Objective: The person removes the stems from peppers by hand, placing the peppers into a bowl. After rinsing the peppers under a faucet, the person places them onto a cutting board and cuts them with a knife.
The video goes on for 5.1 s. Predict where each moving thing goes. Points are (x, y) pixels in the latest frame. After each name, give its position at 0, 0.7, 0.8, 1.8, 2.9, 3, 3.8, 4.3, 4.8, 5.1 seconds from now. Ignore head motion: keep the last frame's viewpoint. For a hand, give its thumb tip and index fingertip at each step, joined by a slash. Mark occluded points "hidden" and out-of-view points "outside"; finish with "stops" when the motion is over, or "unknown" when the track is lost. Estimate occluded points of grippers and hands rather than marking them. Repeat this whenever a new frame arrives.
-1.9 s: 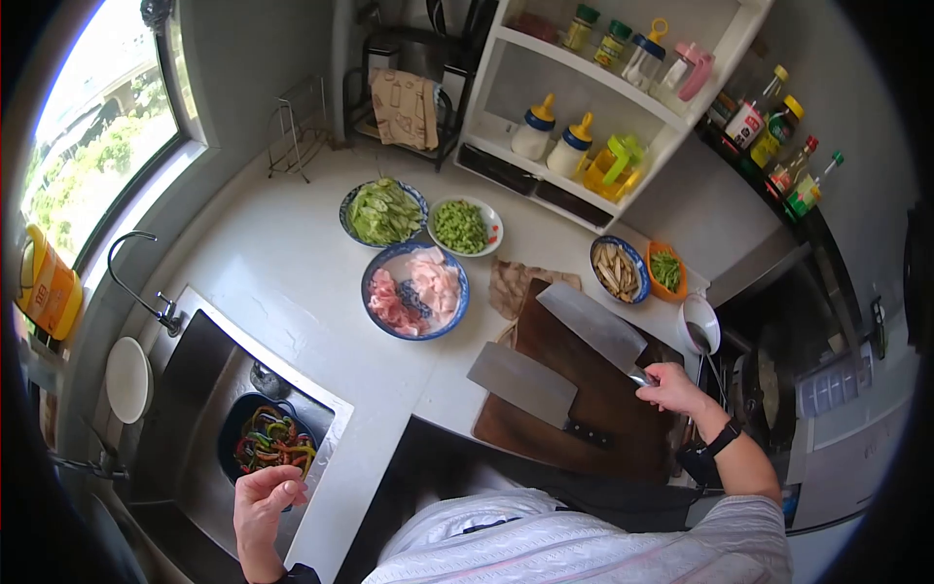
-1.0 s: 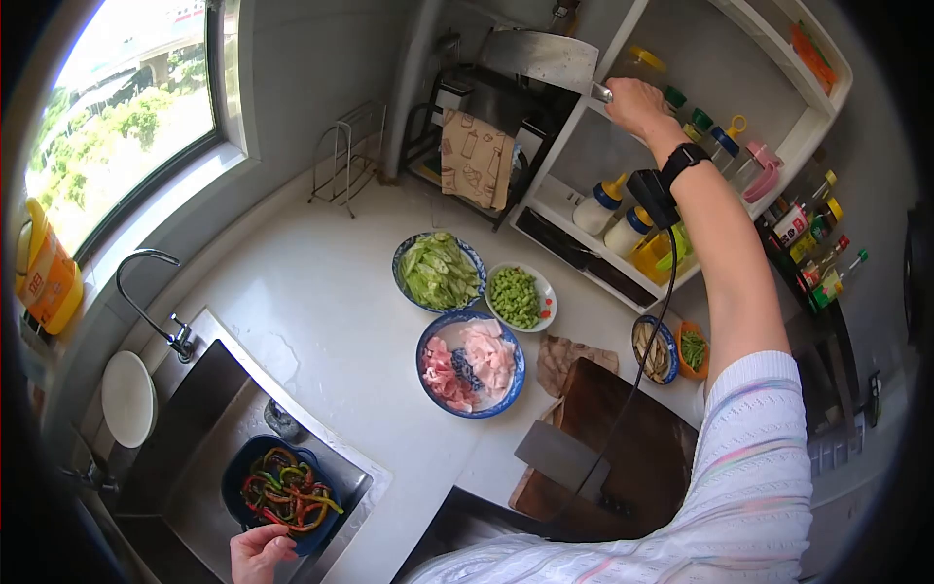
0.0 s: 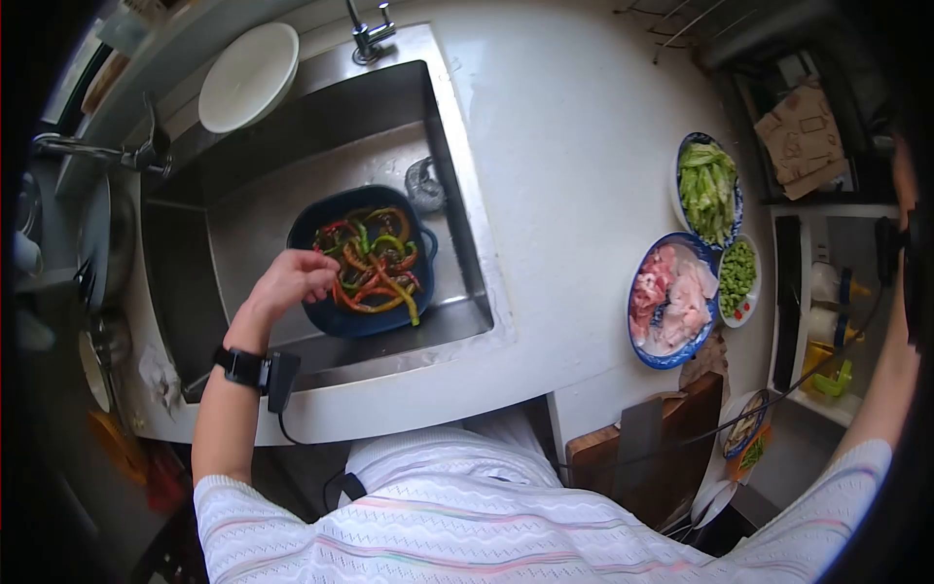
cleaver with black handle: (639, 445) (639, 445) (639, 445) (444, 240) (472, 269) (478, 273) (646, 411) (660, 504) (640, 495) (637, 496)
left hand: (332, 274)/(338, 271) (356, 260)/(358, 247) (354, 251)/(353, 234) (363, 225)/(368, 227) (352, 262)/(343, 245) (357, 252)/(349, 234) (315, 219)/(320, 206) (614, 497)/(633, 499) (623, 502)/(631, 505) (623, 500)/(631, 504)

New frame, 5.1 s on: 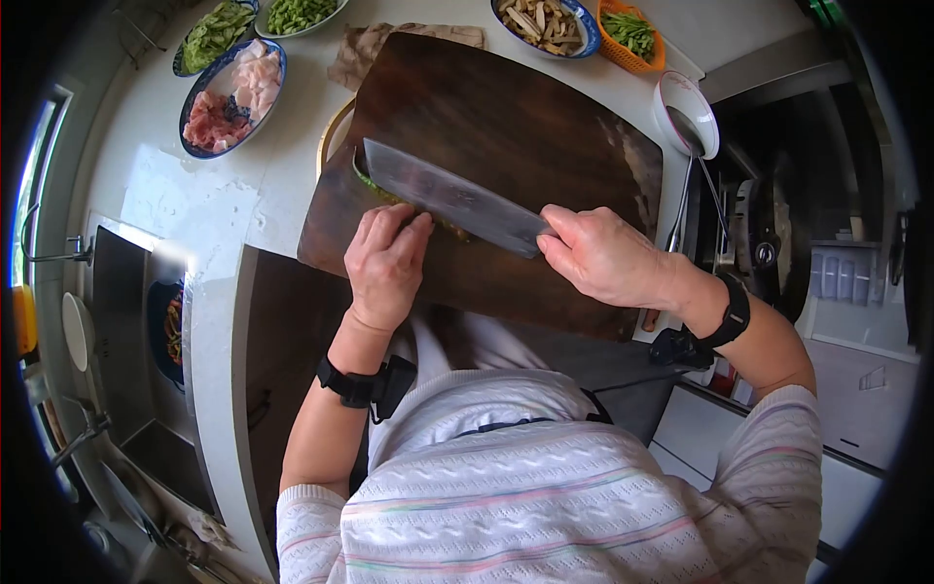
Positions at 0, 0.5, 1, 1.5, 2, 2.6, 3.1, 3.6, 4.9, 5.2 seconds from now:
cleaver with black handle: (455, 200) (429, 191) (481, 152) (530, 157) (539, 156) (540, 156) (521, 158) (505, 155) (435, 188) (396, 237)
long bright red chili pepper: hidden hidden hidden hidden hidden (138, 318) (146, 255) (310, 197) (307, 183) (307, 183)
short dark red chili pepper: hidden hidden hidden hidden hidden hidden (181, 303) (322, 249) (323, 255) (330, 249)
left hand: (422, 225)/(426, 217) (421, 225)/(425, 215) (408, 237)/(415, 218) (168, 349)/(169, 342) (201, 330)/(200, 331) (163, 335)/(164, 314) (197, 300)/(180, 286) (339, 254)/(323, 231) (320, 272)/(312, 250) (336, 260)/(320, 244)
right hand: (542, 240)/(565, 239) (513, 233)/(531, 234) (549, 217)/(571, 226) (569, 220)/(568, 222) (571, 218)/(578, 230) (571, 220)/(575, 230) (560, 222)/(559, 223) (560, 216)/(576, 226) (501, 257)/(527, 260) (476, 294)/(495, 287)

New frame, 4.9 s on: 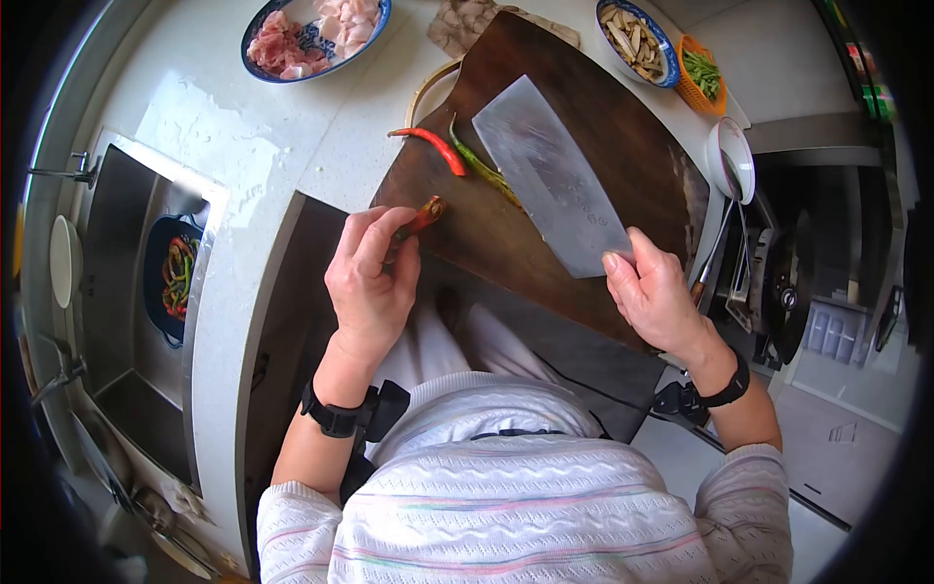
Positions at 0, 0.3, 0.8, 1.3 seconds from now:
cleaver with black handle: (552, 178) (508, 218) (513, 217) (491, 211)
short dark red chili pepper: (419, 220) (434, 215) stops
left hand: (408, 238)/(409, 212) (435, 229)/(426, 207) (412, 191)/(403, 179) (421, 220)/(425, 206)
right hand: (605, 260)/(627, 268) (582, 291)/(600, 287) (585, 288)/(602, 285) (569, 285)/(587, 278)

